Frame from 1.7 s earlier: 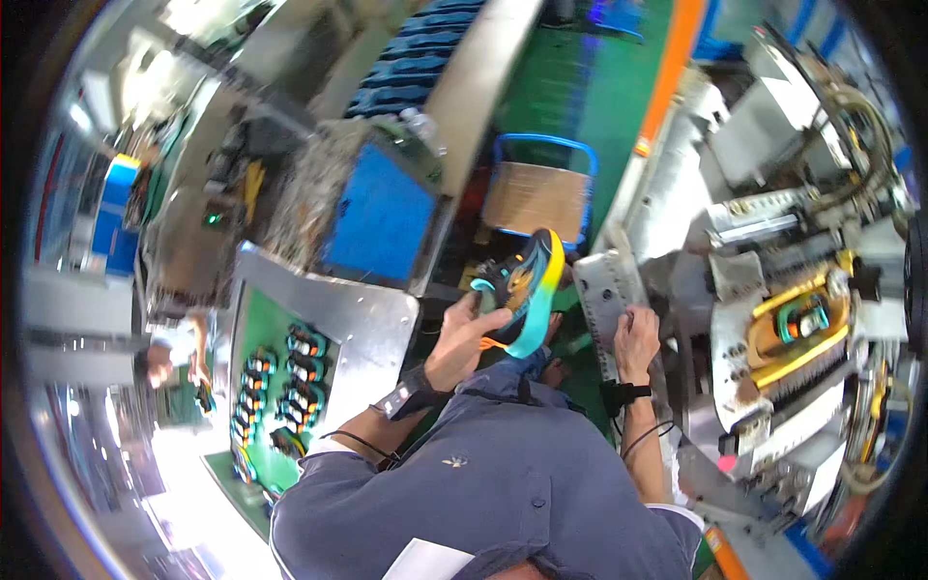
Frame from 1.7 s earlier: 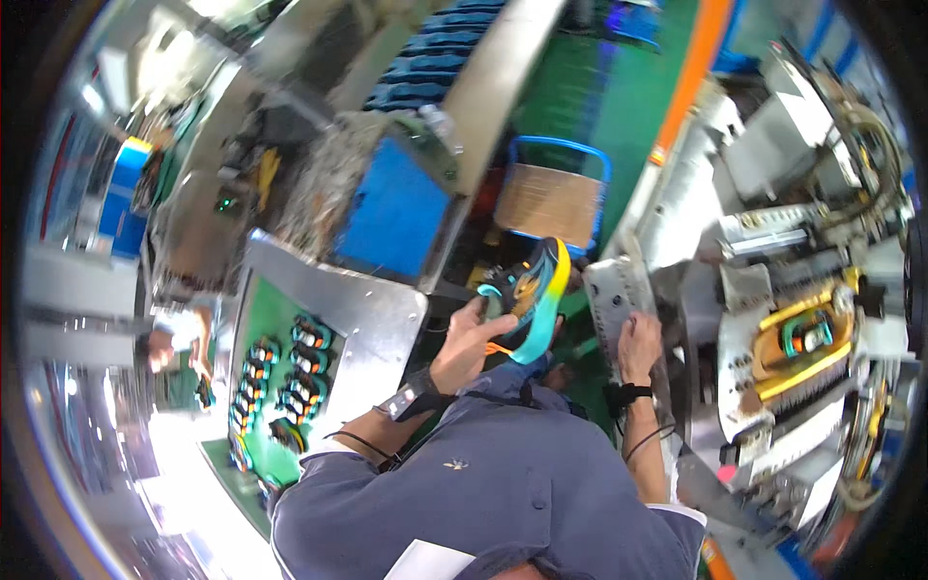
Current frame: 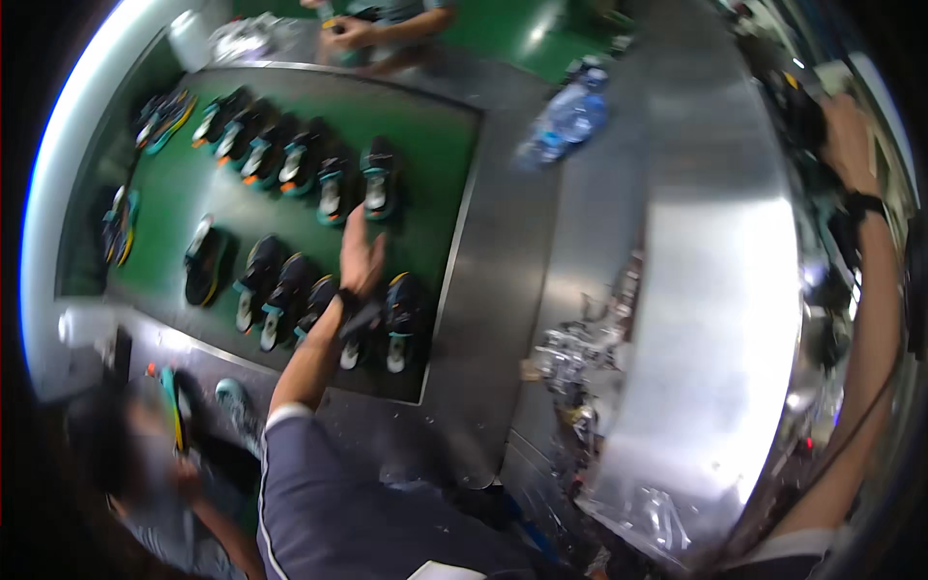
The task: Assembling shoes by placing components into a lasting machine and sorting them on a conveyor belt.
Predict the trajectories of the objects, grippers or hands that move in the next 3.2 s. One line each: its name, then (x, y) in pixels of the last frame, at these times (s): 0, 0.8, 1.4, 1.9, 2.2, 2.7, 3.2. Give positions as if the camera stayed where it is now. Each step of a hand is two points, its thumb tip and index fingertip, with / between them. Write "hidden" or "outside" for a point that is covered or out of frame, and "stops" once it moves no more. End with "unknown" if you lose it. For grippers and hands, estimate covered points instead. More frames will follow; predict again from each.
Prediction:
black sneaker with teal-yellow sole: (795, 116) outside outside outside outside outside outside
left hand: (379, 237)/(366, 202) outside outside outside outside outside outside
right hand: (839, 132)/(823, 95) outside outside outside outside outside outside

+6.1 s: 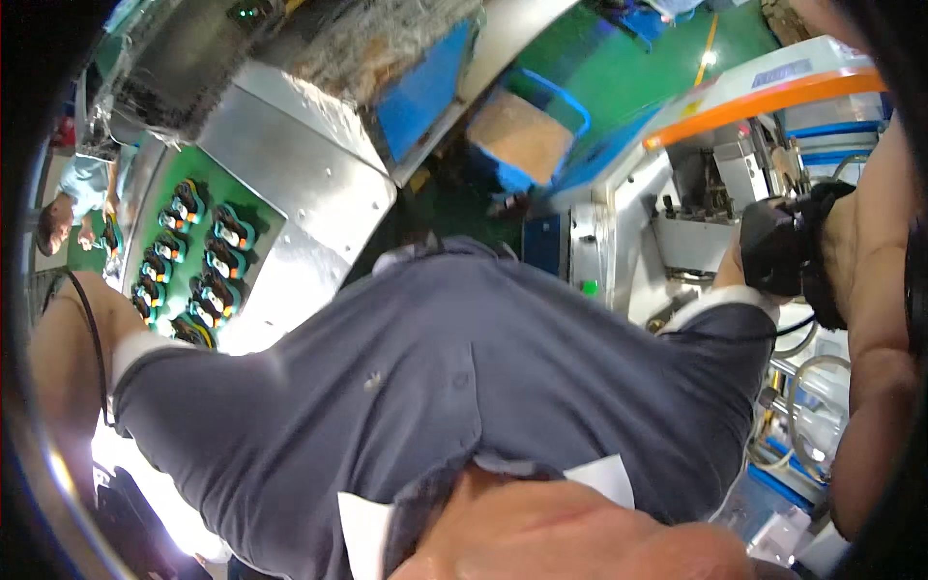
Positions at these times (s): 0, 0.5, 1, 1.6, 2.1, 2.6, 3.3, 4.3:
black sneaker with white-mint sole: hidden hidden hidden outside hidden (699, 182) (702, 425) (727, 308)
black sneaker with teal-yellow sole: hidden hidden hidden hidden (731, 319) (731, 319) (729, 316) (618, 191)

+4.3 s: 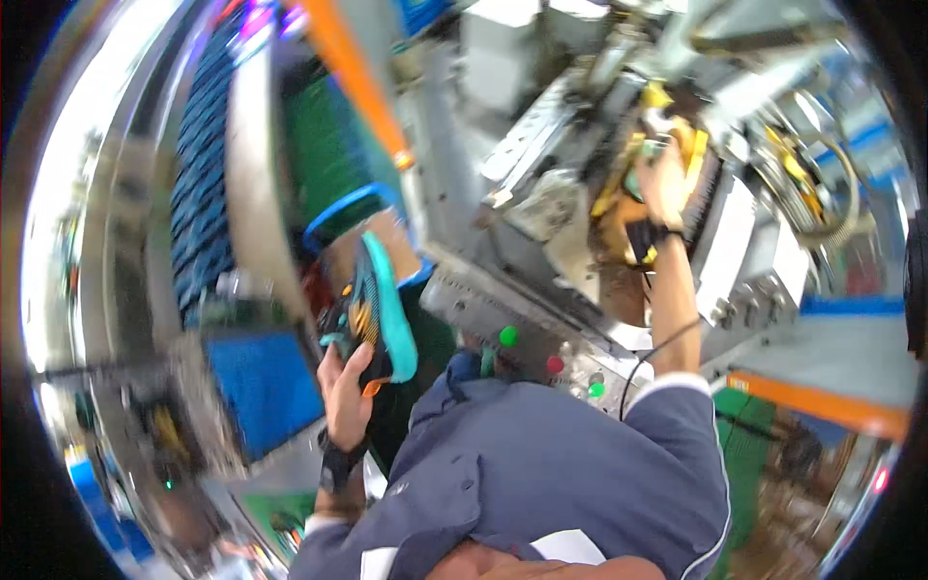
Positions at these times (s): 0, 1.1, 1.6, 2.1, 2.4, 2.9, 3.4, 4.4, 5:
black sneaker with teal-yellow sole: (371, 316) (324, 492) (306, 504) (318, 513) stops
black sneaker with white-mint sole: (119, 494) (119, 494) (119, 494) (124, 520) (130, 544) (273, 461) (721, 307) (691, 194) (706, 216)
black sneaker with teal-yellow sole: hidden hidden hidden hidden hidden hidden hidden (591, 268) (429, 386)
left hand: (366, 350)/(362, 327) (330, 486)/(335, 492) (321, 485)/(321, 501) (317, 487)/(316, 503) (283, 494)/(279, 490) (264, 425)/(308, 406) (700, 277)/(677, 242) (530, 306)/(526, 268) (431, 407)/(427, 393)
right hand: (639, 154)/(666, 142) (95, 379)/(90, 377) (95, 447)/(82, 435) unknown

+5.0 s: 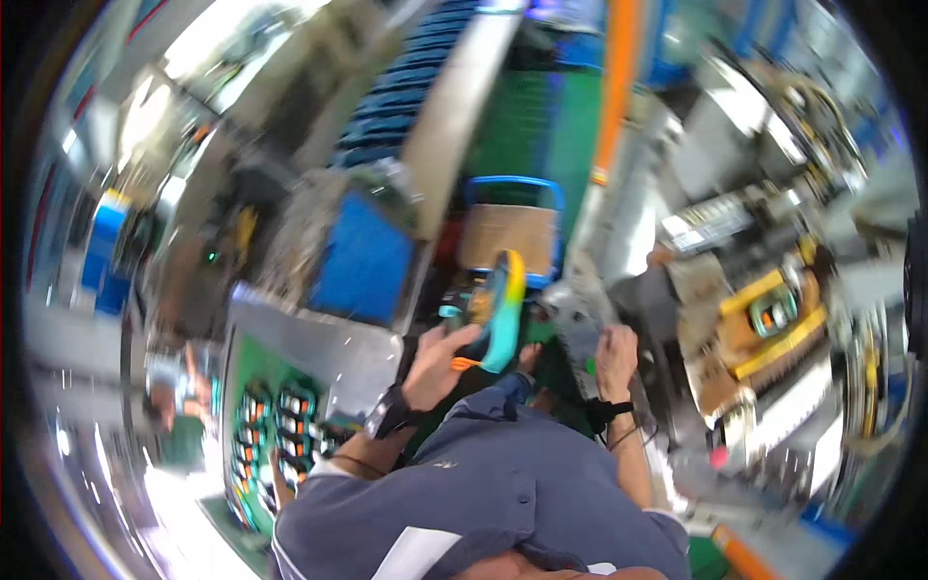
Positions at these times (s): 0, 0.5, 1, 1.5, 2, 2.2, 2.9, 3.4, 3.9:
black sneaker with teal-yellow sole: (487, 310) (365, 376) (276, 372) (251, 378) stops
black sneaker with teal-yellow sole: (156, 200) (156, 200) (156, 200) (156, 198) (175, 174) (167, 153) (666, 333) (755, 492) (805, 429)
black sneaker with teal-yellow sole: hidden hidden hidden hidden hidden hidden (774, 497) (788, 365) (778, 363)
left hand: (471, 342)/(475, 331) (369, 379)/(374, 377) (278, 370)/(283, 372) (271, 379)/(263, 387) (286, 349)/(294, 339) (251, 328)/(269, 310) (627, 381)/(656, 343) (774, 374)/(771, 341) (766, 359)/(758, 356)
right hand: (609, 335)/(611, 328) (582, 259)/(581, 253) (137, 196)/(127, 192) (144, 241)/(143, 227) (159, 183)/(154, 169) (133, 158)/(134, 147) (664, 433)/(702, 381) (753, 509)/(769, 510) (816, 430)/(818, 439)

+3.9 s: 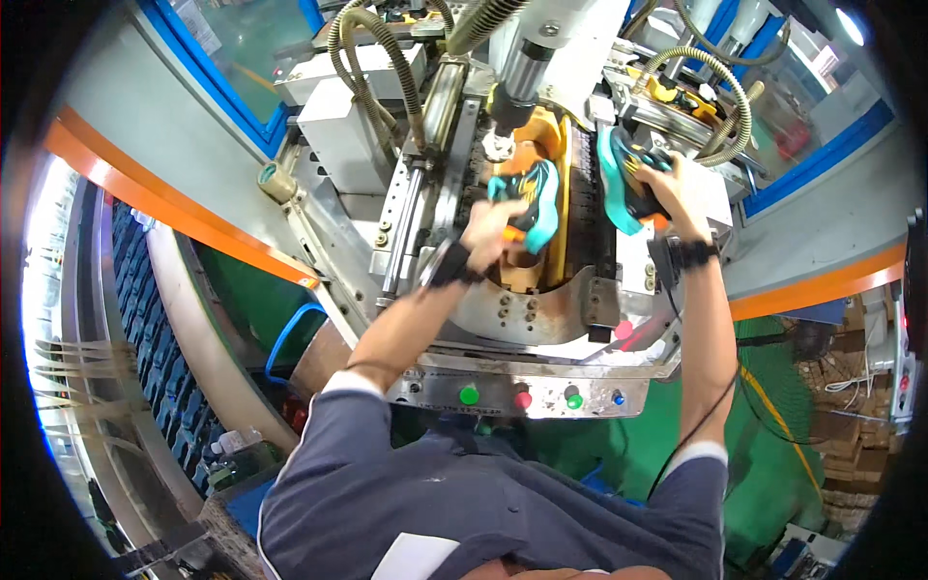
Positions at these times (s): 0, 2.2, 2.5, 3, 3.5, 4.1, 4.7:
black sneaker with teal-yellow sole: hidden hidden hidden hidden hidden (671, 248) (625, 251)
black sneaker with teal-yellow sole: (526, 204) outside outside stops
black sneaker with teal-yellow sole: hidden hidden hidden outside (374, 532) (712, 328) (696, 216)
left hand: (524, 204)/(521, 208) outside outside outside (359, 519)/(364, 481) (621, 219)/(593, 205) (576, 241)/(579, 237)

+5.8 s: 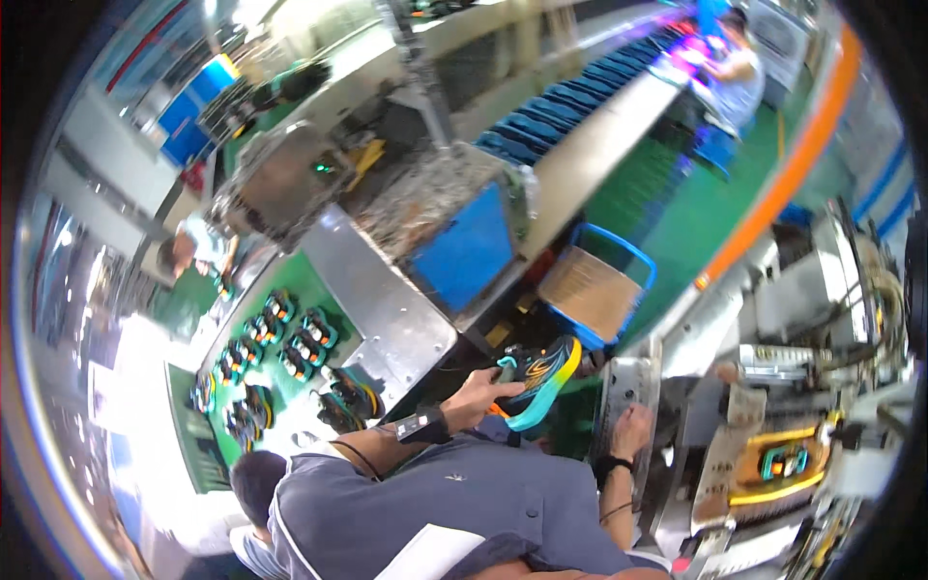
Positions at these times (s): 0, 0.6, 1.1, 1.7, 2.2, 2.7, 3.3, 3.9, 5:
black sneaker with teal-yellow sole: (536, 381) (335, 314) (286, 296) (273, 294) stops
black sneaker with white-mint sole: hidden hidden hidden hidden hidden outside (768, 504) (740, 474) (411, 371)
black sneaker with teal-yellow sole: hidden (263, 106) (266, 108) (259, 88) (453, 254) (678, 531) outside (757, 509) (758, 501)
left hand: (520, 385)/(520, 383) (348, 323)/(354, 325) (297, 300)/(292, 303) (367, 303)/(385, 290) (427, 253)/(490, 266) (654, 534)/(694, 490) (752, 516)/(766, 486) (692, 457)/(701, 443) (420, 392)/(426, 372)
right hand: (629, 412)/(631, 408) (434, 101)/(430, 93) (309, 73)/(275, 85) (276, 46)/(281, 33) (518, 162)/(535, 155) (656, 537)/(684, 535) outside (775, 511)/(773, 522) (644, 422)/(647, 413)

